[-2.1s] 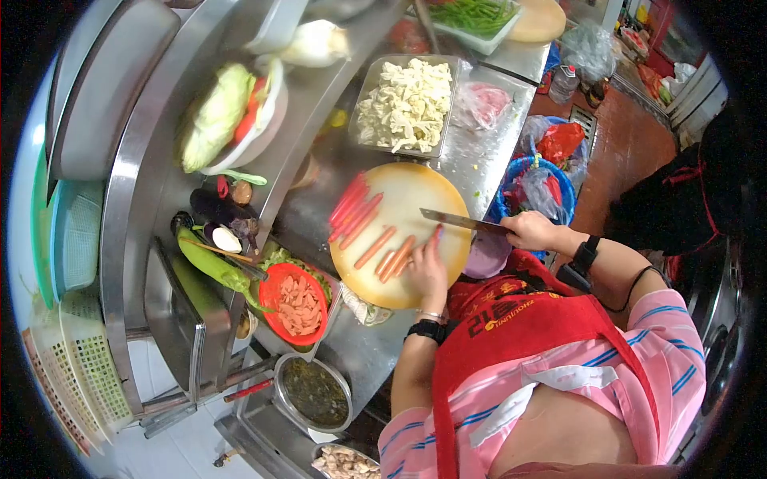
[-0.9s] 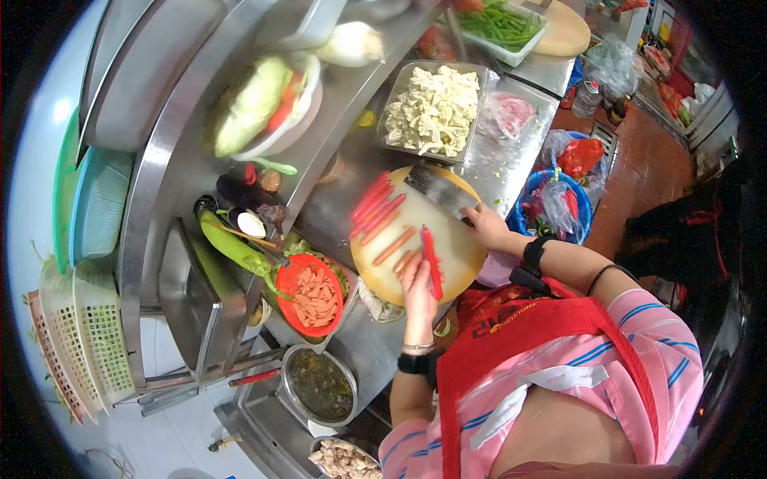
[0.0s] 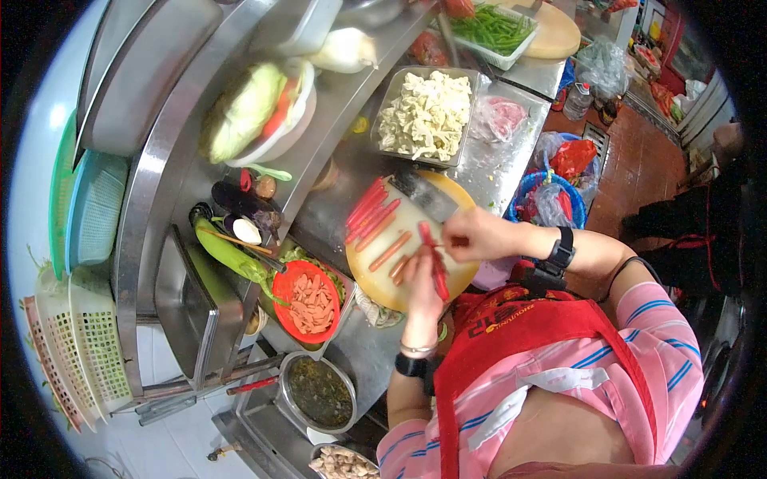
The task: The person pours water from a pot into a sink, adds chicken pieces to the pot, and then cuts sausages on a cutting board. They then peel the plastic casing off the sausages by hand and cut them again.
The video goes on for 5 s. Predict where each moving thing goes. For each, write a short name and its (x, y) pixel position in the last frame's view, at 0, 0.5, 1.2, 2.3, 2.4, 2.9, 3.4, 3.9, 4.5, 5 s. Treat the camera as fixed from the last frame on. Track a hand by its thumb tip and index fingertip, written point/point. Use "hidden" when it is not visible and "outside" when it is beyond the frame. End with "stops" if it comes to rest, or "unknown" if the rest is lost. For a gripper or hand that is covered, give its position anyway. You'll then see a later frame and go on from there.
cleaver with dark handle: (434, 200) (434, 200) (434, 200) (434, 200) (434, 200) (434, 200) (434, 200) (435, 202) (460, 194) (452, 199)
ham sausage: (434, 260) (409, 235) (419, 228) (428, 244) (431, 247) (445, 242) (413, 260) stops
red plastic sausage casing: (434, 260) (409, 235) (419, 228) (431, 242) (439, 245) (467, 228) (538, 176) hidden hidden hidden
red-wrapped sausage: (374, 220) (374, 220) (374, 220) (374, 220) (374, 220) (374, 220) (374, 220) (374, 220) (384, 207) (385, 195)
left hand: (424, 249)/(434, 246) (392, 237)/(387, 219) (403, 234)/(405, 226) (397, 235)/(401, 231) (405, 234)/(408, 230) (455, 246)/(455, 232) (375, 255)/(380, 250) (381, 223)/(371, 218) (400, 216)/(387, 208) (379, 231)/(380, 205)
right hand: (453, 253)/(456, 248) (457, 250)/(447, 236) (449, 252)/(443, 232) (460, 244)/(443, 244) (464, 242)/(446, 247) (466, 223)/(462, 237) (546, 171)/(542, 181) (471, 242)/(466, 225) (496, 234)/(491, 225) (485, 225)/(485, 215)

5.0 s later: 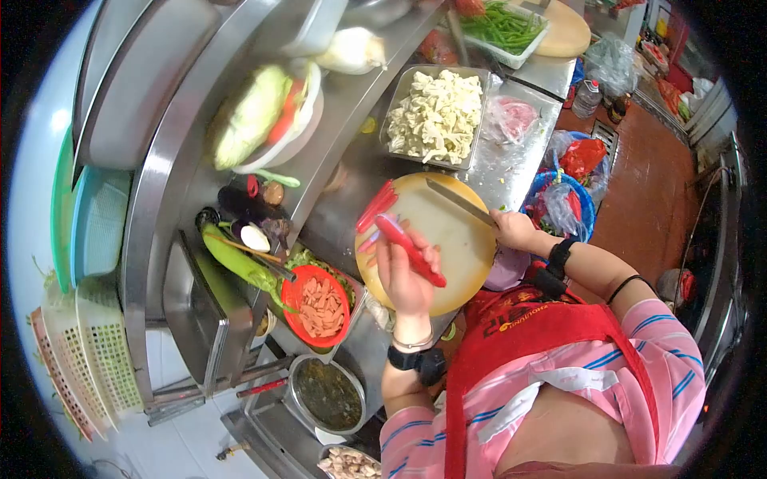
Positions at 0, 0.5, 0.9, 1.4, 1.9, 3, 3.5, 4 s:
cleaver with dark handle: (464, 205) (478, 214) (481, 230) (475, 230) (464, 227) (452, 201) stops
red-wrapped sausage: (410, 250) (449, 249) (458, 251) (460, 252) (464, 252) (528, 273) (536, 273) (511, 237)
left hand: (391, 245)/(393, 217) (448, 252)/(439, 234) (457, 254)/(455, 243) (461, 255)/(459, 248) (462, 256)/(460, 248) (460, 259)/(459, 249) (468, 251)/(476, 254) (394, 226)/(400, 209)
right hand: (496, 230)/(496, 220) (510, 233)/(512, 226) (521, 248)/(523, 240) (515, 244)/(517, 239) (493, 240)/(495, 236) (476, 241)/(479, 238) (482, 249)/(483, 240) (481, 252)/(467, 230)

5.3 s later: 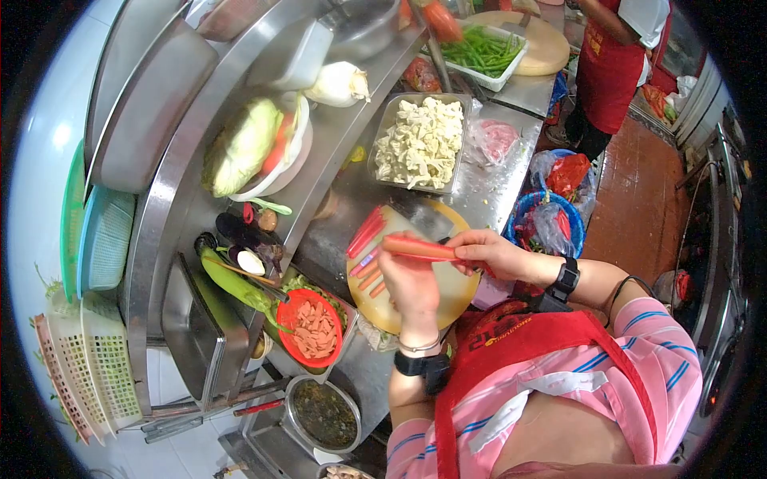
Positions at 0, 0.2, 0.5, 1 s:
red-wrapped sausage: (419, 249) (423, 242) (432, 243) (437, 246)
left hand: (384, 247)/(397, 233) (392, 248)/(399, 235) (412, 244)/(413, 235) (410, 247)/(412, 240)

